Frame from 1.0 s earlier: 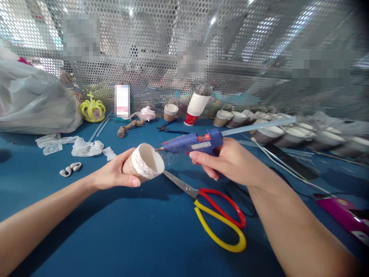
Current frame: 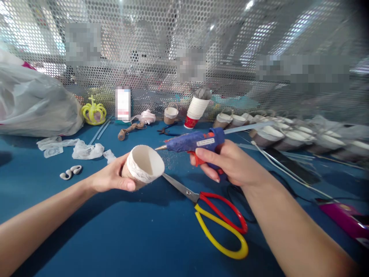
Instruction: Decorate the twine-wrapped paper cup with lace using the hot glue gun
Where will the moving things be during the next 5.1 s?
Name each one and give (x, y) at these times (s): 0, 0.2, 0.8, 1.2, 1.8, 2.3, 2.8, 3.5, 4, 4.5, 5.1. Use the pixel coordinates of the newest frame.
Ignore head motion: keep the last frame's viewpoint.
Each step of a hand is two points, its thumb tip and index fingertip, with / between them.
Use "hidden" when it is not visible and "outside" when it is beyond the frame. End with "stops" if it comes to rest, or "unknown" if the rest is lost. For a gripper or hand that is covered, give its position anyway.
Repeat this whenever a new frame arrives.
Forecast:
twine-wrapped paper cup with lace trim: (144, 166) (144, 166) (144, 168) (143, 170) (144, 170) (142, 169) (145, 168) (142, 171) (143, 174) (143, 163) (140, 155)
blue hot glue gun: (198, 143) (198, 144) (200, 146) (192, 145) (193, 149) (195, 142) (199, 146) (198, 150) (196, 153) (200, 148) (194, 151)
left hand: (136, 186)/(149, 161) (134, 186)/(149, 160) (134, 189)/(149, 160) (131, 195)/(151, 170) (132, 193)/(151, 163) (131, 196)/(151, 167) (140, 193)/(147, 157) (131, 191)/(149, 164) (131, 195)/(152, 171) (136, 188)/(144, 150) (144, 174)/(137, 136)
right hand: (194, 150)/(195, 162) (192, 153)/(195, 163) (193, 155)/(197, 166) (192, 149)/(190, 164) (191, 155)/(193, 166) (195, 148)/(192, 162) (192, 155)/(195, 165) (193, 161)/(198, 170) (188, 166)/(198, 172) (194, 159)/(204, 170) (188, 163)/(195, 174)

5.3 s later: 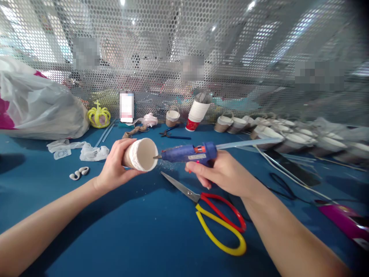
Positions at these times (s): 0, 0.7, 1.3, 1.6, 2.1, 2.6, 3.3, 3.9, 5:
twine-wrapped paper cup with lace trim: (141, 155) (138, 153) (136, 151) (136, 152) (144, 163) (145, 153) (146, 156) stops
blue hot glue gun: (191, 153) (188, 148) (179, 155) (181, 154) (196, 135) (183, 141) (182, 147) stops
small twine cup basket with handle: (172, 119) (172, 119) (172, 119) (172, 119) (172, 119) (172, 119) (172, 116) (182, 122) (184, 123)
pale pink ribbon bundle: (150, 120) (150, 120) (150, 120) (150, 120) (150, 120) (150, 120) (150, 120) (155, 121) (155, 130)
right hand: (185, 164)/(192, 175) (184, 152)/(182, 165) (173, 161)/(173, 174) (175, 159)/(183, 175) (188, 144)/(191, 146) (181, 148)/(181, 147) (175, 115)/(178, 114) (183, 119)/(185, 119) unknown

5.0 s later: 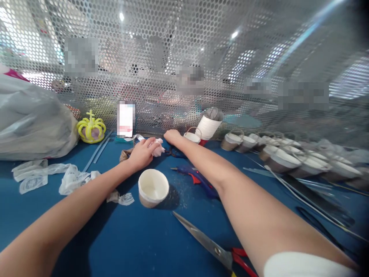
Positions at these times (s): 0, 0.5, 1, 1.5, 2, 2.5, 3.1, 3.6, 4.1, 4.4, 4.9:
left hand: (149, 153)/(159, 145) (148, 154)/(157, 144) (149, 153)/(158, 143) (154, 145)/(161, 130) unknown

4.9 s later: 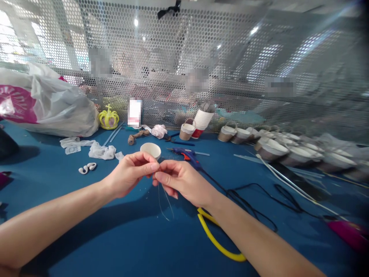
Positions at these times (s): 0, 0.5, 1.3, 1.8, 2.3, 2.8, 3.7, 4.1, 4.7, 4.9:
thin silver wire: (165, 202) (168, 211) (165, 206) (165, 207) (160, 204) (160, 203) (150, 171) (150, 169) (149, 165) (148, 164)
left hand: (160, 164)/(155, 167) (160, 167)/(155, 168) (157, 159)/(151, 163) (157, 162)/(153, 163) (155, 158)/(149, 160) (151, 153)/(145, 154) (144, 144)/(139, 146) (140, 140)/(137, 143) (137, 135)/(132, 138) (137, 134)/(131, 137)
right hand: (152, 173)/(154, 179) (153, 175)/(156, 181) (155, 178)/(153, 183) (154, 177)/(154, 183) (156, 180)/(154, 184) (154, 182)/(157, 187) (154, 180)/(157, 189) (154, 179)/(157, 189) (156, 181)/(160, 187) (156, 178)/(159, 187)

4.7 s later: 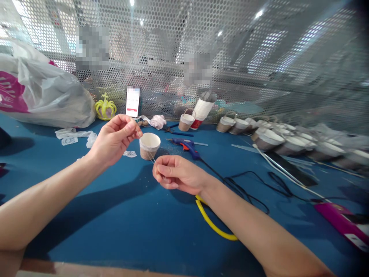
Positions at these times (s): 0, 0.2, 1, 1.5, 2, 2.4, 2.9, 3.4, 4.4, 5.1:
thin silver wire: (149, 152) (148, 151) (146, 148) (146, 147) (146, 146) (146, 145) (147, 146) (149, 146) hidden (167, 170)
left hand: (136, 122)/(131, 125) (136, 121)/(130, 124) (130, 116)/(125, 119) (132, 119)/(126, 121) (135, 122)/(130, 124) (135, 121)/(131, 123) (136, 119)/(132, 122) (137, 119)/(133, 124) (152, 157)/(161, 150) (170, 171)/(164, 180)
right hand: (157, 168)/(161, 174) (157, 165)/(160, 174) (157, 162)/(156, 169) (153, 164)/(153, 165) (153, 164)/(154, 167) (152, 163)/(153, 167) (153, 162)/(153, 167) (155, 162)/(154, 168) (162, 165)/(162, 173) (190, 113)/(193, 111)

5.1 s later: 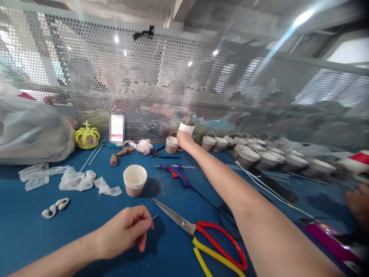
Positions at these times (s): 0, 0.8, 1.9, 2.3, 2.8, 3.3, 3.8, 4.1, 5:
blue-handled wire cutters: (161, 155) (160, 154) (167, 125) (159, 171) (163, 186) (151, 197) (150, 194) (150, 194) (152, 198)
thin silver wire: (154, 217) (154, 218) (118, 169) hidden hidden hidden hidden hidden hidden
small twine cup basket with handle: (172, 145) (175, 153) stops
left hand: (157, 219)/(151, 230) (154, 221)/(150, 231) (131, 180)/(129, 186) (146, 210)/(132, 216) (152, 224)/(137, 229) (136, 192)/(141, 204) (136, 194)/(143, 199) (136, 195)/(144, 199) (134, 189)/(139, 201)
right hand: (173, 137)/(175, 135) (170, 147)/(170, 143) (176, 137)/(173, 140) (175, 178)/(176, 184) (165, 199)/(149, 192) (150, 215)/(146, 187) (152, 209)/(149, 185) (152, 211)/(148, 186) (152, 210)/(146, 193)

